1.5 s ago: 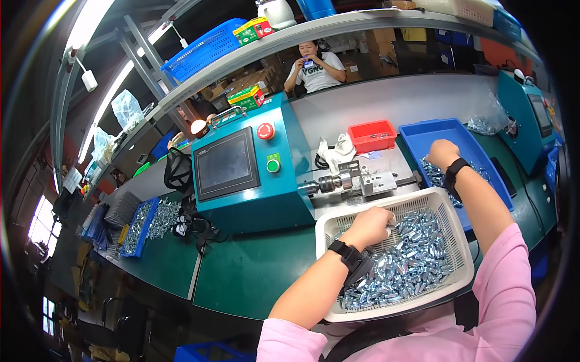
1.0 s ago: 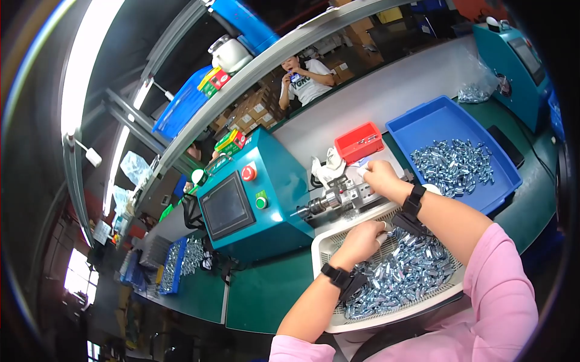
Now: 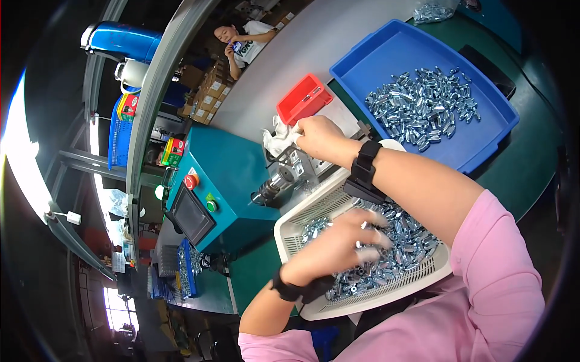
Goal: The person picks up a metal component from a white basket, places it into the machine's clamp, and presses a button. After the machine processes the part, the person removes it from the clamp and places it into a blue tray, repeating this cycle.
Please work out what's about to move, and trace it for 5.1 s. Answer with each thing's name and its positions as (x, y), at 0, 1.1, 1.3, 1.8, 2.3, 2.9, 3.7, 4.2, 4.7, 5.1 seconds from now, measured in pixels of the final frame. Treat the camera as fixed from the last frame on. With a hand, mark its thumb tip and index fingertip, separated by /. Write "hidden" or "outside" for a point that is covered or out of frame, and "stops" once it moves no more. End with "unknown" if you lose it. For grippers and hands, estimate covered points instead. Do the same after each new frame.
sliding metal clamp fixture: (317, 161) (305, 166) (305, 167) (298, 170) (297, 177) (299, 175) (312, 166) (314, 165) (316, 160) (311, 166)
left hand: (375, 258)/(383, 248) (346, 220)/(344, 212) (357, 220)/(351, 210) (370, 218)/(368, 209) (373, 221)/(373, 219) (376, 223)/(380, 217) (379, 224)/(378, 215) (368, 207)/(364, 194) (297, 164)/(292, 159) (294, 167)/(291, 164)
right hand: (301, 138)/(302, 138) (301, 145)/(303, 146) (305, 146)/(307, 146) (311, 164)/(320, 166) (309, 174)/(315, 178) (311, 172)/(314, 172) (299, 149)/(309, 134) (338, 100)/(356, 93) (307, 136)/(308, 135) (303, 146)/(305, 144)

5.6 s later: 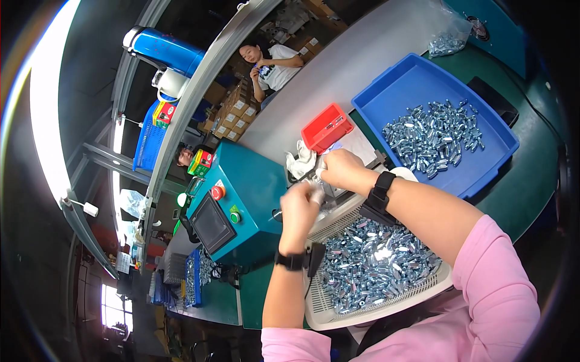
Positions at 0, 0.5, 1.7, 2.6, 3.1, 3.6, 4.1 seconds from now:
sliding metal clamp fixture: (332, 188) (314, 192) (314, 194) (329, 189) stops
left hand: (322, 194)/(318, 190) (354, 237)/(353, 231) (360, 234)/(360, 222) (366, 230)/(365, 218) (361, 229)/(363, 219) (314, 190)/(311, 184) (316, 183)/(311, 178)
right hand: (329, 171)/(329, 170) (328, 198)/(332, 202) (329, 192)/(332, 194) (377, 121)/(382, 116) (325, 169)/(330, 168) (324, 165)/(324, 159) (324, 169)/(325, 165)

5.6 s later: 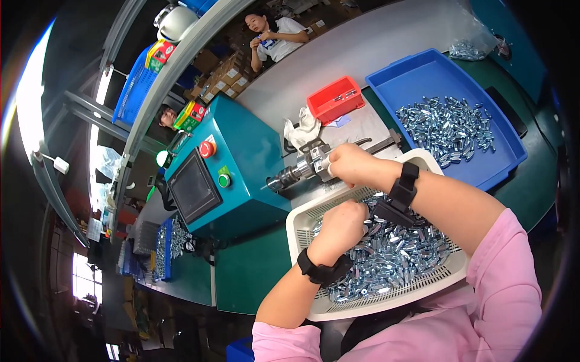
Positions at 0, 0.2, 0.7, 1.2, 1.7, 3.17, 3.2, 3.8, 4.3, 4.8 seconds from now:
sliding metal clamp fixture: (324, 165) (325, 166) (324, 164) (336, 159) (350, 155) (332, 158) (327, 159) (324, 167) (323, 165) (340, 161)
left hand: (360, 226)/(361, 219) (360, 227)/(361, 222) (364, 212)/(364, 204) (374, 204)/(371, 196) (376, 202)/(375, 193) (357, 201)/(352, 194) (363, 215)/(360, 207) (366, 224)/(362, 216) (363, 218)/(362, 207) (369, 210)/(364, 197)
right hand: (332, 173)/(335, 178) (334, 170)/(335, 176) (336, 167)/(335, 172) (334, 155)/(345, 154) (411, 105)/(420, 95) (336, 146)/(339, 146) (335, 149)/(339, 150) (334, 172)/(337, 177) (335, 172)/(338, 180) (334, 158)/(342, 161)

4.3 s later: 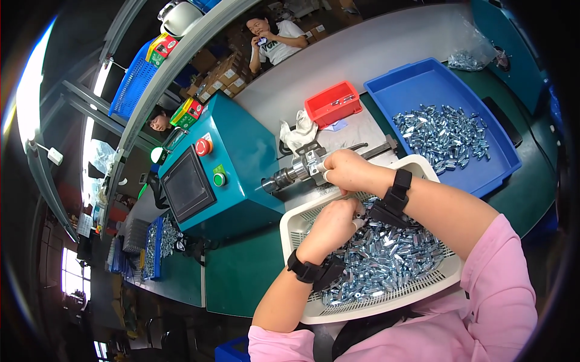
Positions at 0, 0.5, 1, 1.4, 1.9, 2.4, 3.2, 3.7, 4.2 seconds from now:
sliding metal clamp fixture: (320, 168) (337, 165) (344, 160) (344, 160) (344, 160) (334, 164) (344, 161) stops
left hand: (358, 222)/(358, 212) (364, 214)/(359, 202) (366, 217)/(364, 203) (366, 217)/(362, 204) (336, 185)/(338, 175) (317, 164)/(312, 157) (279, 149)/(277, 140) (286, 150)/(282, 142) (299, 170)/(295, 159)
right hand: (332, 176)/(335, 184) (331, 161)/(339, 165) (355, 123)/(361, 114) (381, 115)/(394, 107) (340, 138)/(339, 136) (328, 144)/(330, 142) (287, 225)/(283, 213) (291, 233)/(282, 223) (308, 155)/(315, 154)

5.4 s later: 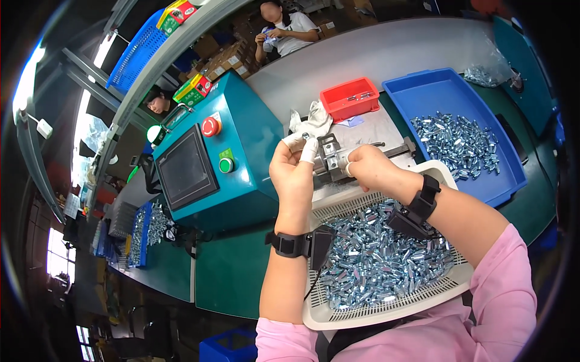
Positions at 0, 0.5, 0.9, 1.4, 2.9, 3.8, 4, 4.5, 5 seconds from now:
sliding metal clamp fixture: (340, 165) (339, 165) (341, 162) (354, 159) (339, 159) (338, 165) (337, 163) (343, 161) (361, 158)
left hand: (313, 142)/(308, 137) (311, 140)/(304, 134) (309, 146)/(301, 139) (319, 147)/(312, 140) (354, 214)/(356, 207) (362, 222)/(364, 218) (370, 225)/(372, 220) (374, 219)/(374, 212) (376, 216)/(375, 209)
right hand: (352, 171)/(352, 179) (350, 173)/(352, 181) (351, 158)/(353, 164) (345, 139)/(355, 132) (349, 160)/(352, 161) (344, 174)/(348, 181) (346, 173)/(350, 179) (345, 161)/(349, 163) (409, 115)/(418, 110)

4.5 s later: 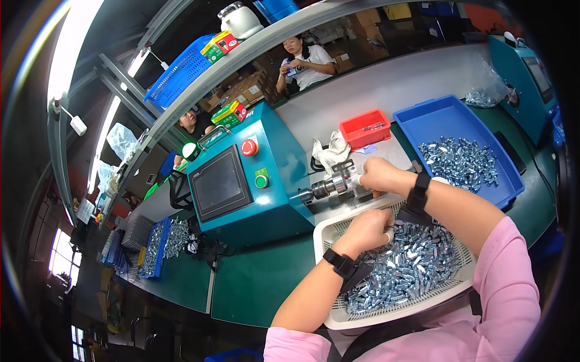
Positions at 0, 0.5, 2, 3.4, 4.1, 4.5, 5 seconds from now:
sliding metal clamp fixture: (360, 183) (375, 180) (360, 180) (358, 186) (373, 181) stops
left hand: (387, 233)/(386, 227) (389, 231)/(387, 225) (379, 242)/(377, 235) (390, 232)/(391, 222) (390, 230)/(394, 219) (387, 230)/(391, 222) (348, 182)/(348, 176)
right hand: (362, 183)/(365, 185) (416, 141)/(423, 137) (364, 175)/(366, 177) (366, 180)/(365, 179) (426, 138)/(433, 135) (361, 154)/(362, 158) (366, 159)/(364, 154)

